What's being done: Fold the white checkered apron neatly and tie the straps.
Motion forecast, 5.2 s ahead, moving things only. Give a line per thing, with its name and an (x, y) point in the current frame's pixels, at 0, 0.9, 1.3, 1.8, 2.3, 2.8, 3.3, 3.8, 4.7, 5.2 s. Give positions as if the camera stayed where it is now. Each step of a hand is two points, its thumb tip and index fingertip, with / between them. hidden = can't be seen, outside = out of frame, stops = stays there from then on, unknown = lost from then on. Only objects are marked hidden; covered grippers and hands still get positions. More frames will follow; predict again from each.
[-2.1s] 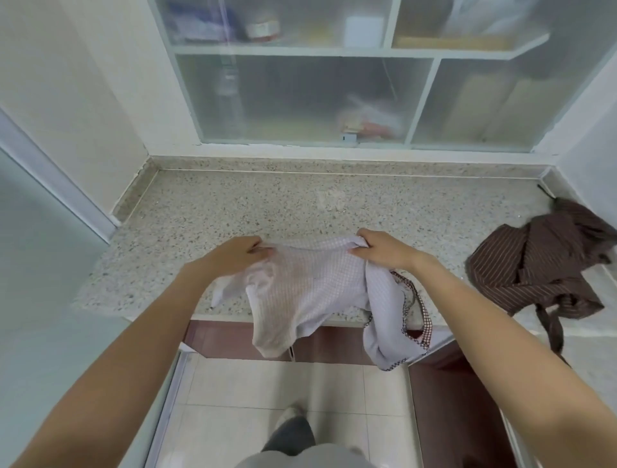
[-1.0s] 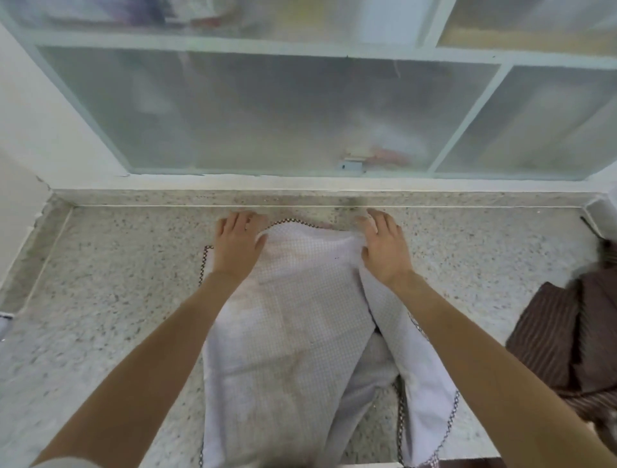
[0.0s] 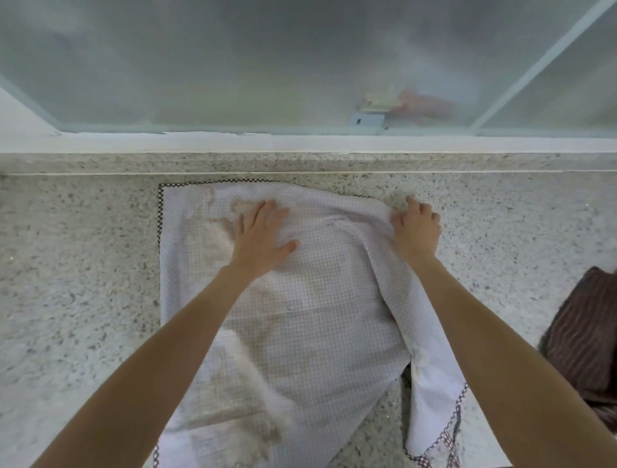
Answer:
white and brown checkered apron: (294, 318) (316, 290) (314, 298) (303, 298) (322, 313) (352, 322) (350, 314) (319, 302) (325, 395) outside
left hand: (296, 238)/(285, 205) (357, 179)/(354, 161) (372, 264)/(364, 210) (415, 364)/(390, 325) (382, 347)/(369, 344) (428, 397)/(424, 356) (355, 370)/(351, 364) (335, 353)/(341, 346) outside outside
right hand: (399, 214)/(409, 203) (427, 186)/(428, 165) (453, 293)/(463, 287) (459, 350)/(468, 366) (522, 332)/(517, 330) (503, 345)/(507, 323) (465, 381)/(462, 384) (393, 372)/(397, 356) outside outside

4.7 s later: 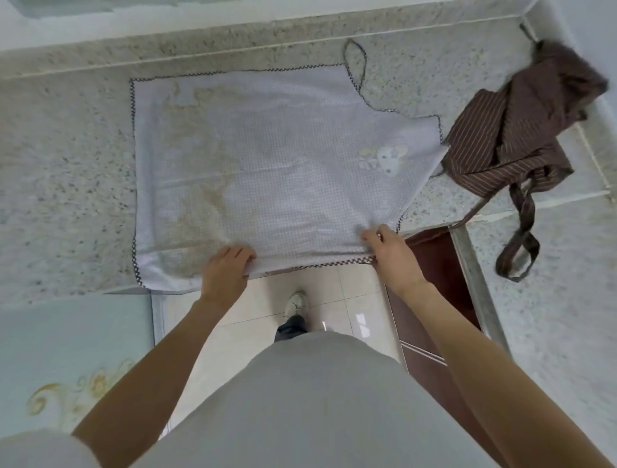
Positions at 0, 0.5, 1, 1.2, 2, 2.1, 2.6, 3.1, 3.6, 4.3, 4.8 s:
white and brown checkered apron: (270, 178) (279, 192) (269, 194) (287, 207) (273, 137) (271, 129) (269, 135) (264, 129) (273, 129) (299, 115) (307, 111)
left hand: (238, 276)/(250, 263) (195, 282)/(200, 275) (192, 289)/(184, 277) (165, 321)/(173, 301) (132, 103)/(131, 103) (134, 88)/(129, 91) (159, 91)/(160, 96) (161, 82)/(160, 82) (337, 143)/(328, 113) (339, 157)/(336, 119) (369, 157)/(360, 123)
right hand: (381, 262)/(368, 237) (389, 260)/(384, 244) (402, 246)/(395, 237) (407, 255)/(402, 247) (370, 68)/(378, 71) (363, 62)/(371, 65) (345, 74)/(351, 78) (344, 74)/(352, 58) (408, 152)/(424, 133) (449, 108)/(452, 101) (455, 104)/(449, 100)

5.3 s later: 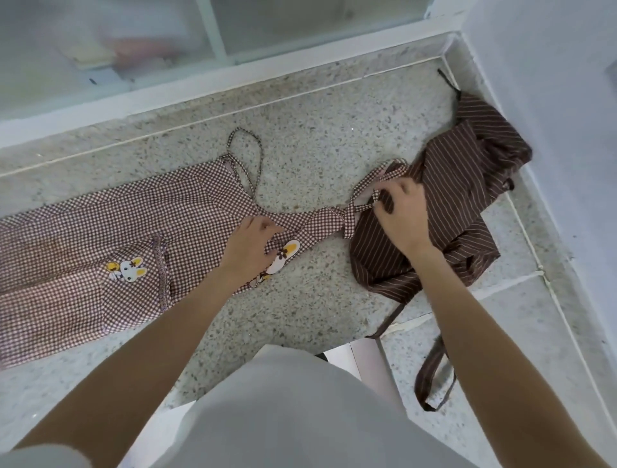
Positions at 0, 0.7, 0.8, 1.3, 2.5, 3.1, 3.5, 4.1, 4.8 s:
white and brown checkered apron: (169, 246) (189, 229) (185, 232) (184, 248) (136, 259) (125, 269) (128, 242) (131, 240) (128, 237)
left hand: (274, 251)/(279, 228) (315, 189)/(304, 173) (324, 223)/(311, 202) (254, 276)/(255, 261) (48, 357)/(46, 337) outside outside outside (137, 239)/(142, 228)
right hand: (377, 201)/(376, 185) (418, 226)/(422, 210) (407, 227)/(410, 208) (339, 275)/(335, 261) (147, 306)/(153, 305) (183, 275)/(188, 271) (165, 198)/(178, 195) (174, 189)/(185, 187) (225, 195)/(239, 182)

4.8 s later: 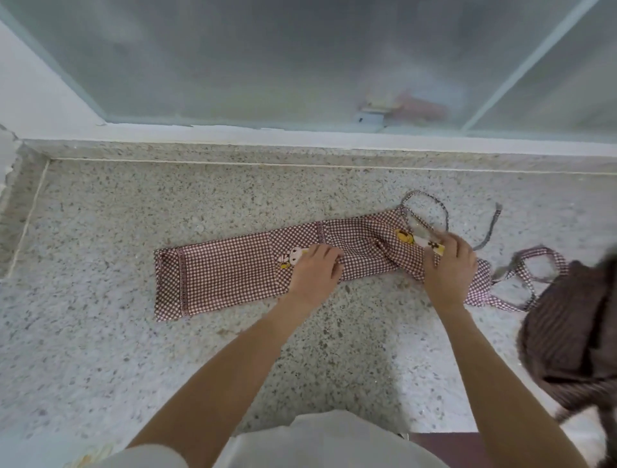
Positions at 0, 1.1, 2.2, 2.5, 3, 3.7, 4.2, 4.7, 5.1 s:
white and brown checkered apron: (323, 253) (340, 266) (330, 275) (329, 277) (338, 283) (409, 281) (404, 276) (423, 285) (414, 288)
left hand: (341, 260)/(341, 251) (357, 295)/(349, 249) (192, 283)/(180, 273) (186, 282)/(152, 263) (186, 251)/(166, 242) (372, 299)/(369, 275) (348, 300)/(311, 276) (341, 306)/(356, 292) (323, 311)/(340, 302)
right hand: (430, 247)/(442, 238) (490, 261)/(496, 244) (298, 305)/(297, 290) (306, 305)/(287, 287) (302, 328)/(299, 311) (435, 301)/(432, 293) (398, 280)/(414, 272) (499, 303)/(519, 290) (488, 308)/(510, 284)

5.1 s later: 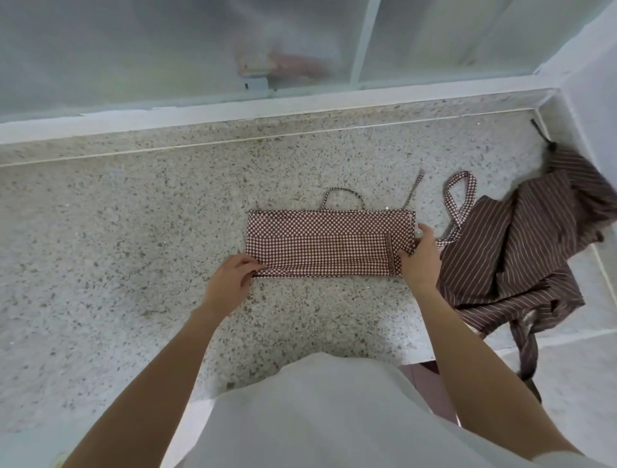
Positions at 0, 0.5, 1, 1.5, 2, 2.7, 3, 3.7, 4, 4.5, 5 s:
white and brown checkered apron: (331, 243) (331, 245) (330, 245) (345, 229) (365, 211) (368, 202) (364, 208) (368, 193) (368, 191) (369, 192) (376, 201)
left hand: (247, 279)/(262, 268) (256, 226)/(264, 213) (257, 310)/(275, 301) (287, 243)/(292, 239) (363, 159)/(368, 159) (348, 221)/(353, 205) (308, 231)/(325, 221) (339, 214)/(343, 198) (352, 172)/(345, 169) (325, 175)/(327, 166) (317, 170)/(320, 166)
right hand: (402, 252)/(420, 226) (314, 282)/(311, 275) (356, 288)/(355, 264) (347, 282)/(352, 269) (384, 247)/(383, 248) (373, 240)/(383, 239) (358, 272)/(366, 248) (396, 196)/(392, 204) (405, 183)/(406, 189) (400, 190)/(405, 194) (405, 198)/(410, 201)

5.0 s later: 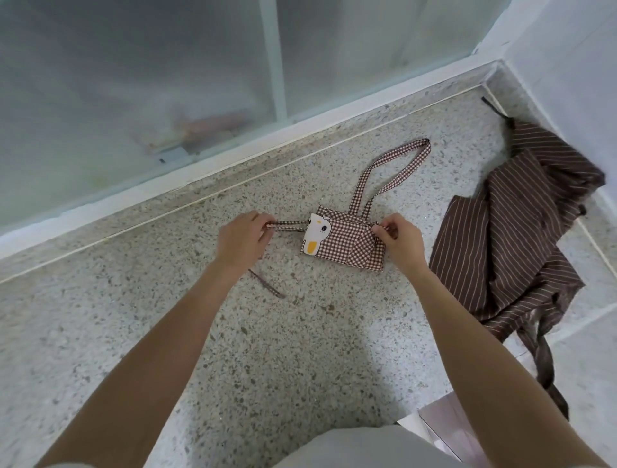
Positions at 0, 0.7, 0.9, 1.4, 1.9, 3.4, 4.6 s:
white and brown checkered apron: (344, 239) (349, 239) (355, 243) (336, 254) (318, 272) (320, 295) (353, 309)
left hand: (271, 224)/(273, 218) (301, 232)/(305, 222) (290, 230)/(294, 228) (338, 279)/(336, 260) (289, 280)/(295, 266) (310, 297)/(314, 278) (293, 337)/(298, 326)
right hand: (374, 227)/(380, 228) (386, 229)/(390, 231) (390, 232)/(395, 233) (369, 265)/(366, 260) (320, 306)/(328, 297) (334, 298)/(335, 279) (371, 301)/(370, 291)

